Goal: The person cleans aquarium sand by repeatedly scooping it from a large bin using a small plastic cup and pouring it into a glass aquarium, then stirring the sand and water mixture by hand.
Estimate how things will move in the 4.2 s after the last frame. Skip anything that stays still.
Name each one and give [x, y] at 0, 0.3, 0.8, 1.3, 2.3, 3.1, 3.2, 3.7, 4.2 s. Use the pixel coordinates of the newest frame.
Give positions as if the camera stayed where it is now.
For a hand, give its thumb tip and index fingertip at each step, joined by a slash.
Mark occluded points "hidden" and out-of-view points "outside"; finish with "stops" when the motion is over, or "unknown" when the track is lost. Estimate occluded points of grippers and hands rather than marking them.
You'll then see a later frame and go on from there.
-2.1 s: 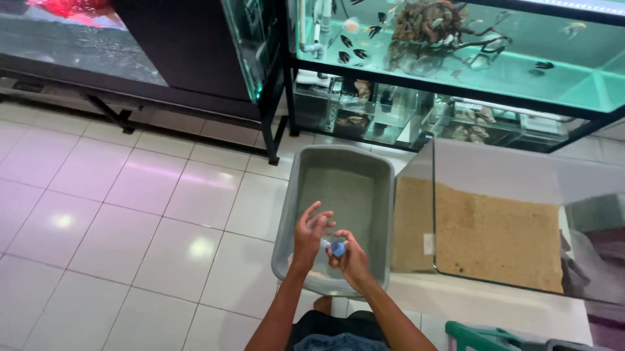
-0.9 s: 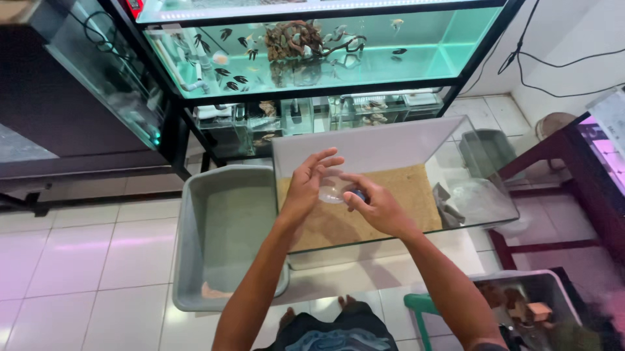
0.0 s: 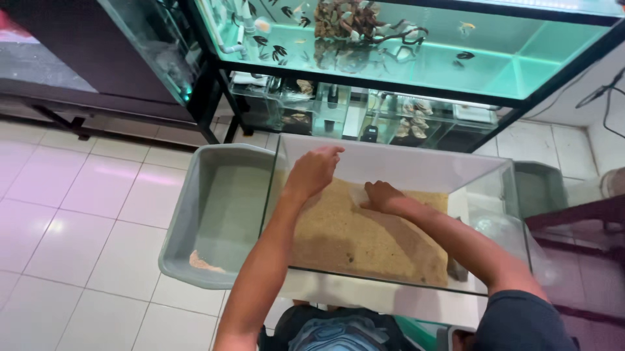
clear plastic scoop with blue cap: [360, 196] [331, 198] [334, 204] [359, 198] [329, 199] [238, 180] [225, 182] [199, 181] [299, 171]
left hand: [336, 160]/[344, 151] [336, 160]/[342, 152] [336, 158]/[340, 150] [332, 155]/[335, 148] [335, 148]/[335, 144] [204, 162]/[233, 159] [189, 166]/[218, 162] [169, 179]/[189, 168] [263, 155]/[274, 150]
right hand: [358, 207]/[369, 192] [323, 207]/[333, 194] [339, 206]/[336, 198] [370, 197]/[367, 189] [340, 192]/[333, 192] [242, 174]/[246, 164] [229, 182]/[231, 166] [212, 194]/[202, 184] [310, 183]/[311, 160]

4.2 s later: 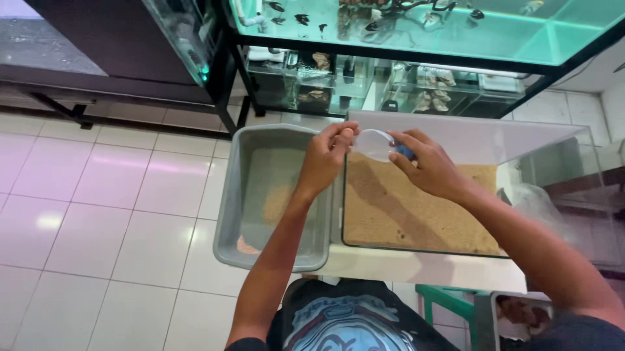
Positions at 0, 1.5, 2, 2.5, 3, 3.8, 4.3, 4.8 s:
clear plastic scoop with blue cap: [376, 145] [388, 174] [395, 130] [304, 142] [269, 164] [397, 138] [423, 166] [387, 203]
left hand: [351, 130]/[357, 124] [367, 112]/[381, 117] [369, 112]/[390, 104] [271, 126]/[291, 117] [245, 162]/[250, 157] [373, 113]/[378, 110] [430, 131]/[426, 133] [416, 139]/[412, 135]
right hand: [389, 158]/[388, 133] [403, 164]/[402, 178] [416, 126]/[408, 141] [315, 141]/[314, 127] [279, 169]/[277, 160] [410, 148]/[411, 133] [432, 179]/[434, 162] [387, 209]/[387, 204]

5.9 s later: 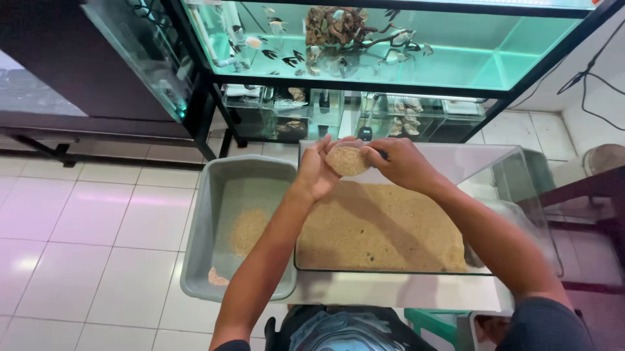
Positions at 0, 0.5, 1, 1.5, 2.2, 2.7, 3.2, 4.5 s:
clear plastic scoop with blue cap: [349, 160] [253, 183] [238, 190] [314, 167] [382, 195] [348, 202] [328, 216] [349, 165]
left hand: [330, 133]/[353, 136] [229, 161]/[244, 161] [217, 174]/[235, 170] [295, 144]/[310, 143] [356, 162]/[355, 162] [341, 154]/[342, 155] [343, 153]/[343, 157] [327, 137]/[351, 139]
right hand: [364, 151]/[362, 153] [261, 187]/[264, 172] [248, 195]/[245, 182] [319, 177]/[323, 163] [385, 211]/[394, 199] [345, 207]/[349, 203] [326, 226]/[325, 217] [373, 173]/[361, 169]

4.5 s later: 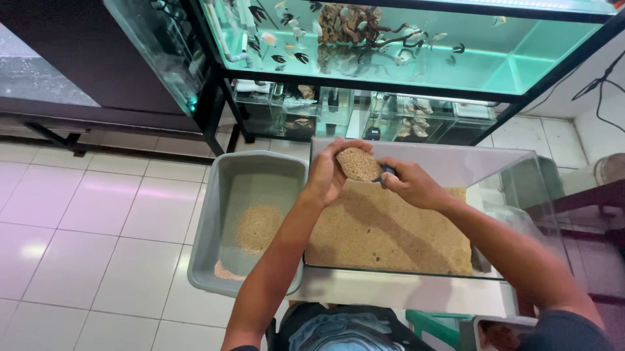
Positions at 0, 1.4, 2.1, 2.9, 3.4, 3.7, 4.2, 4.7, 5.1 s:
clear plastic scoop with blue cap: [360, 165] [258, 183] [369, 180] [342, 221] [341, 217] [355, 210] [358, 166] [287, 169] [254, 183]
left hand: [339, 136]/[363, 139] [233, 174]/[244, 166] [366, 151]/[370, 148] [350, 157]/[351, 153] [350, 155]/[352, 154] [352, 154]/[354, 155] [330, 139]/[352, 141] [257, 147]/[274, 144] [230, 173]/[237, 165]
right hand: [385, 174]/[372, 169] [279, 193]/[262, 174] [384, 192]/[378, 173] [341, 229]/[345, 221] [347, 228]/[347, 220] [370, 209]/[368, 213] [384, 171]/[366, 171] [307, 168]/[297, 162] [272, 185]/[261, 172]

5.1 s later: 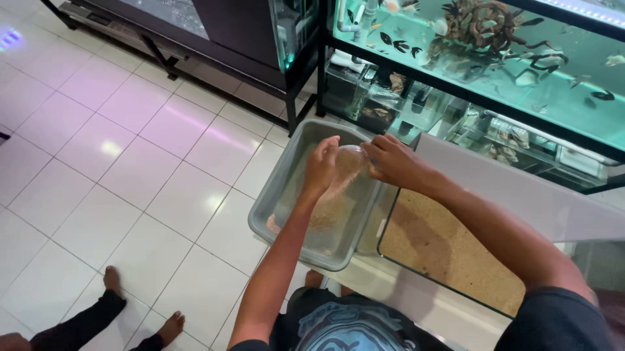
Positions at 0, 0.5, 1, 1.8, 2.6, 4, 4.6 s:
clear plastic scoop with blue cap: [351, 158] [364, 149] [455, 175] [466, 213] [392, 232] [378, 148] [352, 147]
left hand: [335, 141]/[340, 135] [346, 131]/[351, 125] [456, 141]/[465, 147] [465, 171]/[467, 170] [461, 167]/[461, 167] [355, 126]/[366, 125] [335, 143]/[329, 136]
right hand: [367, 166]/[361, 150] [385, 160]/[374, 141] [468, 188]/[461, 170] [473, 227]/[476, 216] [402, 241]/[398, 236] [399, 153]/[391, 147] [372, 163]/[360, 143]

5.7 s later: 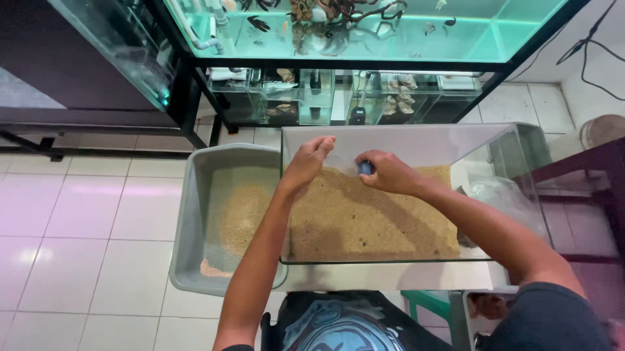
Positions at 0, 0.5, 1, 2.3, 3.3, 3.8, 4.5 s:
clear plastic scoop with blue cap: [350, 166] [321, 177] [314, 197] [342, 162] [226, 175] [220, 176] [301, 150]
left hand: [332, 140]/[337, 139] [317, 133]/[321, 130] [316, 131]/[321, 129] [311, 131]/[330, 134] [192, 171]/[204, 165] [201, 184]/[205, 180] [277, 128]/[289, 120]
right hand: [360, 177]/[356, 162] [323, 186]/[323, 169] [322, 204]/[318, 195] [370, 161]/[353, 156] [243, 172]/[236, 159] [247, 180]/[228, 173] [323, 160]/[306, 144]

